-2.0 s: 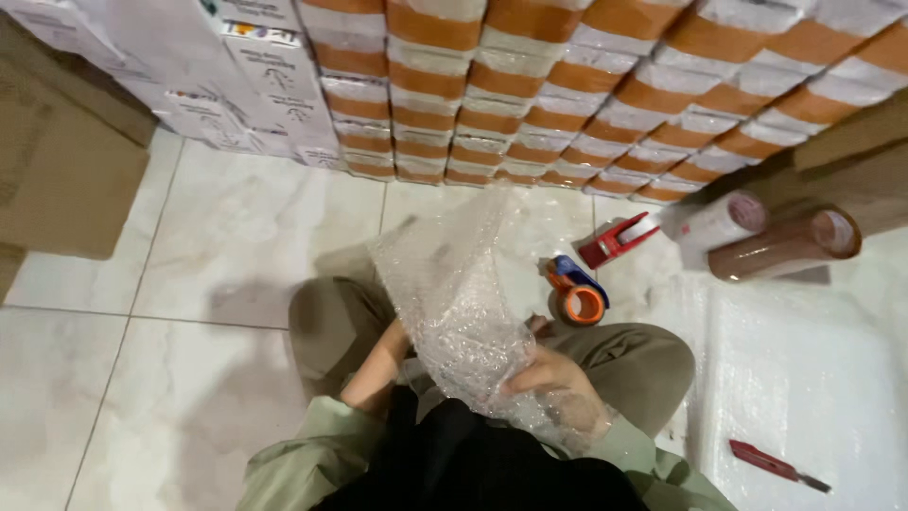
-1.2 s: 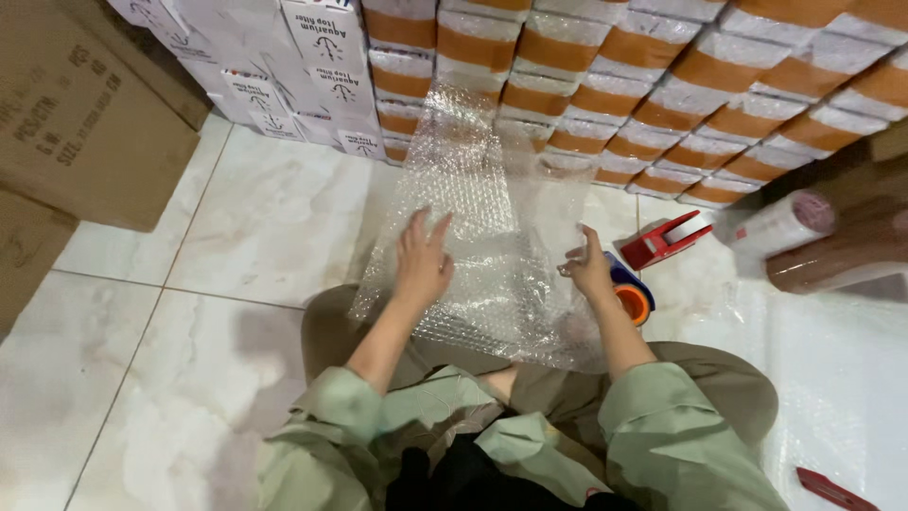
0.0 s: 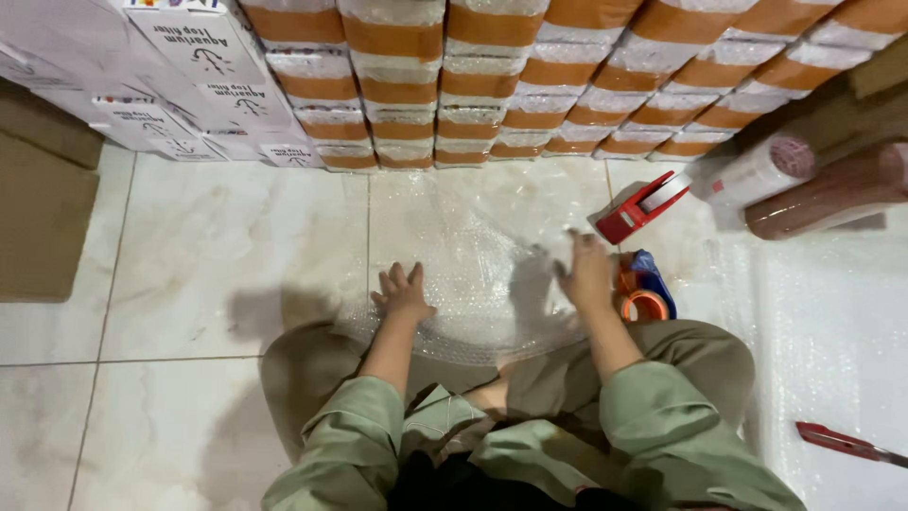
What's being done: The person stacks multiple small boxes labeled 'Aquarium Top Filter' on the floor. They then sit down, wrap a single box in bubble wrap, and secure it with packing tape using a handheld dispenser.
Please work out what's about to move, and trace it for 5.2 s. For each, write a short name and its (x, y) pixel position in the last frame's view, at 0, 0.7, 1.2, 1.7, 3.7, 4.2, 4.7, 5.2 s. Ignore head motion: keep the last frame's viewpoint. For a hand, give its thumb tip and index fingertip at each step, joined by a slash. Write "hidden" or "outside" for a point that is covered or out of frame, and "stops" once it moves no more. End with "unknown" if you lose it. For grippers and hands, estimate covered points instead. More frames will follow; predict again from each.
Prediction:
clear bubble wrap sheet: (475, 263) (458, 253) (458, 231) (451, 249) (360, 273) (374, 267) (311, 279) (311, 279)
right hand: (554, 264)/(569, 231) (498, 250)/(509, 225) (528, 212)/(547, 192) (530, 200)/(535, 186) (501, 214)/(509, 204) (504, 223)/(514, 201) (470, 188)/(471, 186) (149, 21)/outside

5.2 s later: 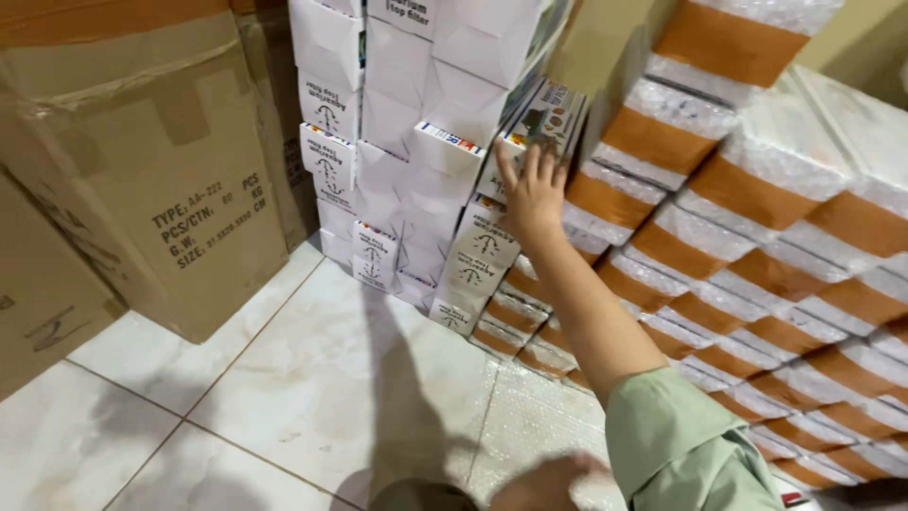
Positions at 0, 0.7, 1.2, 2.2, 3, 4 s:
Aquarium Top Filter box: (536, 142) (551, 144) (549, 142) (544, 146) (539, 153) (613, 504)
left hand: (585, 494)/(586, 444) (509, 411)/(502, 376) (509, 412)/(500, 379) (517, 420)/(510, 389) (508, 414)/(503, 391) (512, 448)/(519, 461)
right hand: (492, 218)/(497, 140) (537, 208)/(488, 161) (540, 202)/(485, 172) (550, 181)/(486, 161) (505, 226)/(466, 164) outside

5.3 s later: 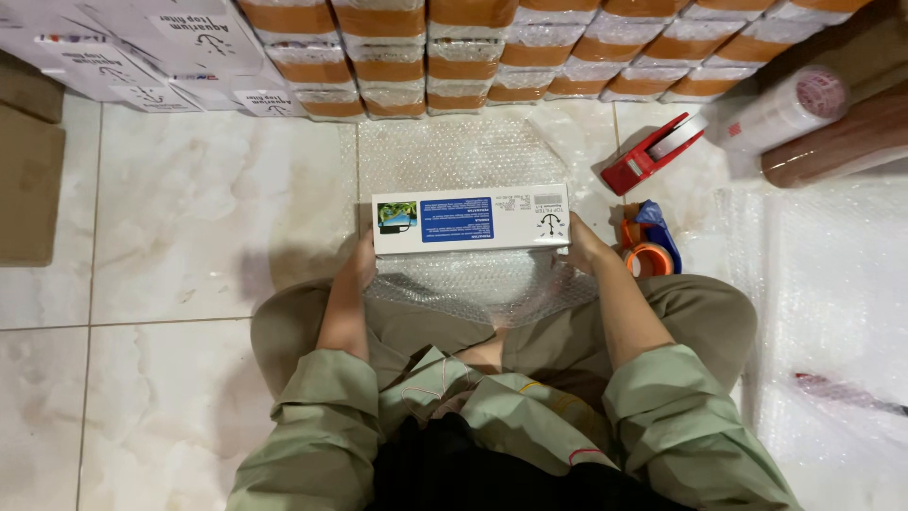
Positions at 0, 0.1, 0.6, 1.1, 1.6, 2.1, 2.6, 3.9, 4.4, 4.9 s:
clear bubble wrap sheet: (475, 270) (475, 270) (475, 270) (475, 270) (475, 270) (469, 258) (465, 201) (490, 197) (468, 230) (457, 235)
left hand: (373, 219)/(383, 231) (372, 217)/(382, 229) (374, 223)/(382, 232) (377, 225)/(376, 236) (425, 264)/(426, 250) (450, 326)/(444, 301) (411, 228)/(415, 213) (436, 190)/(427, 140) (448, 204)/(446, 207) (346, 236)/(354, 237)
right hand: (563, 202)/(549, 216) (563, 201)/(550, 215) (563, 206)/(552, 217) (563, 196)/(547, 214) (561, 213)/(573, 193) (496, 329)/(492, 298) (512, 218)/(507, 214) (452, 243)/(462, 206) (446, 239)/(449, 188) (450, 241)/(475, 222)

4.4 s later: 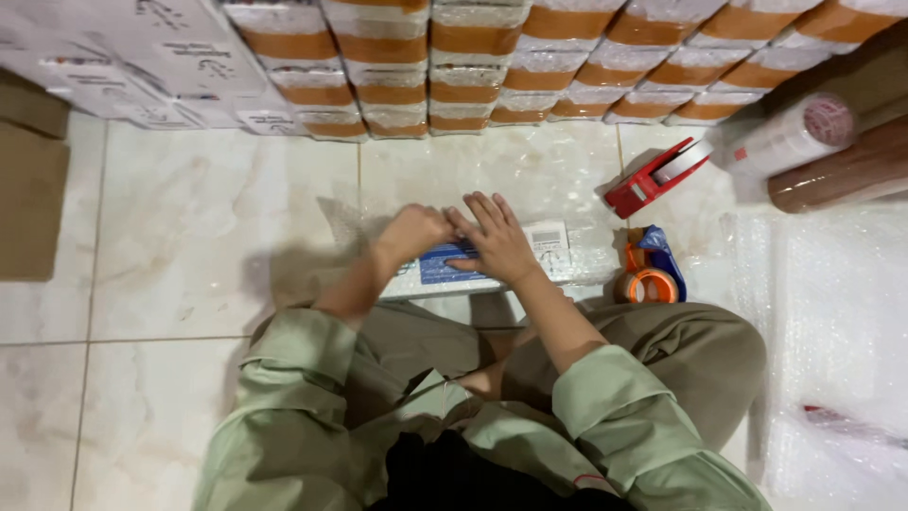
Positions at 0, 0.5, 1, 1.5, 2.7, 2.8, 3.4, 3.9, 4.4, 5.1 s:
clear bubble wrap sheet: (468, 253) (454, 261) (456, 266) (465, 266) (475, 258) (476, 259) (488, 257) (488, 255) (484, 256) (465, 267)
left hand: (448, 226)/(446, 229) (346, 255)/(353, 257) (466, 274)/(462, 254) (463, 265)/(464, 253) (443, 265)/(462, 260) (440, 265)/(461, 259) (468, 282)/(474, 257) (476, 284)/(472, 253) (476, 289)/(471, 260) (453, 274)/(432, 263)
right hand: (445, 264)/(449, 213) (450, 265)/(475, 246) (457, 262)/(472, 244) (635, 207)/(629, 206) (638, 276)/(650, 248) (652, 288)/(672, 250) (685, 197)/(697, 189) (638, 192)/(637, 201) (644, 175)/(638, 182) (467, 278)/(475, 272)

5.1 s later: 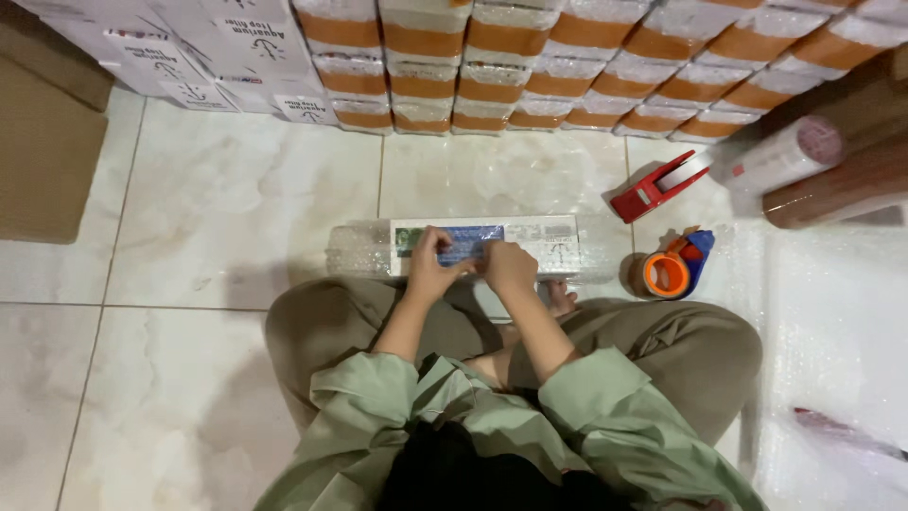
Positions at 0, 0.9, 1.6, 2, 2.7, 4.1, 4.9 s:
clear bubble wrap sheet: (480, 248) (484, 234) (564, 232) (580, 231) (593, 240) (631, 266) (635, 271)
Aquarium Top Filter box: (484, 247) (484, 234) (564, 232) (579, 234) (592, 243) (630, 269) (634, 274)
left hand: (467, 257)/(447, 245) (492, 293)/(472, 253) (566, 221)/(547, 195) (573, 218)/(580, 161) (585, 244)/(604, 201) (637, 284)/(653, 289) (641, 290)/(653, 298)
right hand: (478, 264)/(486, 259) (531, 292)/(577, 217) (596, 200)/(651, 176) (609, 216)/(602, 180) (592, 245)/(585, 239) (607, 194)/(605, 198) (623, 194)/(613, 199)

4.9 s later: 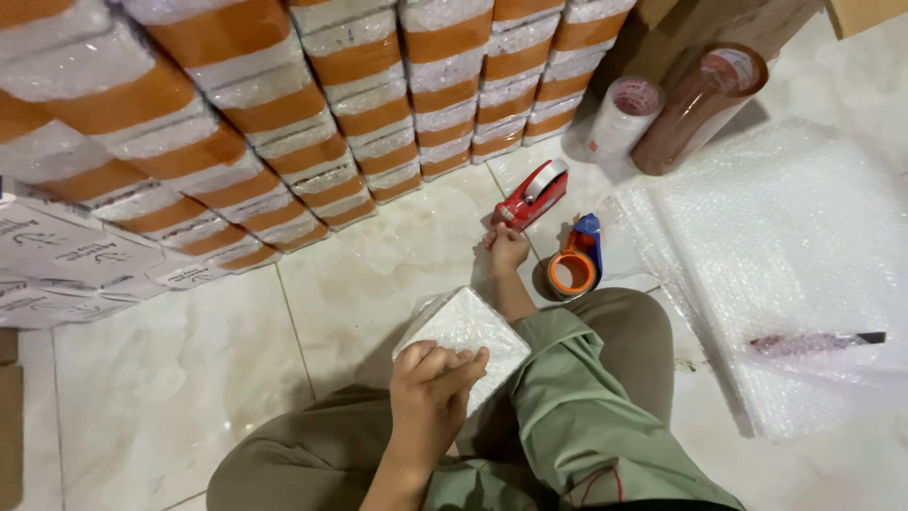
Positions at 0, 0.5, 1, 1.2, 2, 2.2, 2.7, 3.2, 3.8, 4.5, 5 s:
clear bubble wrap sheet: (463, 345) (460, 337) (448, 331) (441, 327) (447, 339) (448, 354) (389, 395) (383, 346) (355, 349) (355, 335) (358, 341)
Aquarium Top Filter box: (463, 348) (460, 340) (448, 334) (441, 330) (448, 342) (449, 357) (397, 400) (378, 350) (353, 353) (357, 340) (358, 344)
left hand: (477, 358)/(485, 364) (471, 348)/(478, 359) (464, 342)/(472, 341) (465, 348)/(477, 351) (472, 363)/(460, 334) (465, 383)/(457, 355) (361, 436)/(351, 389) (414, 407)/(324, 372) (391, 409)/(356, 349) (365, 362)/(351, 355) (353, 359)/(325, 321)
right hand: (503, 223)/(496, 231) (526, 232)/(516, 249) (494, 217)/(488, 228) (472, 324)/(469, 333) (473, 350)/(511, 346) (463, 375)/(476, 295) (454, 413)/(432, 375) (422, 379)/(419, 304) (402, 348)/(389, 348) (365, 326)/(363, 314) (368, 320)/(366, 282)

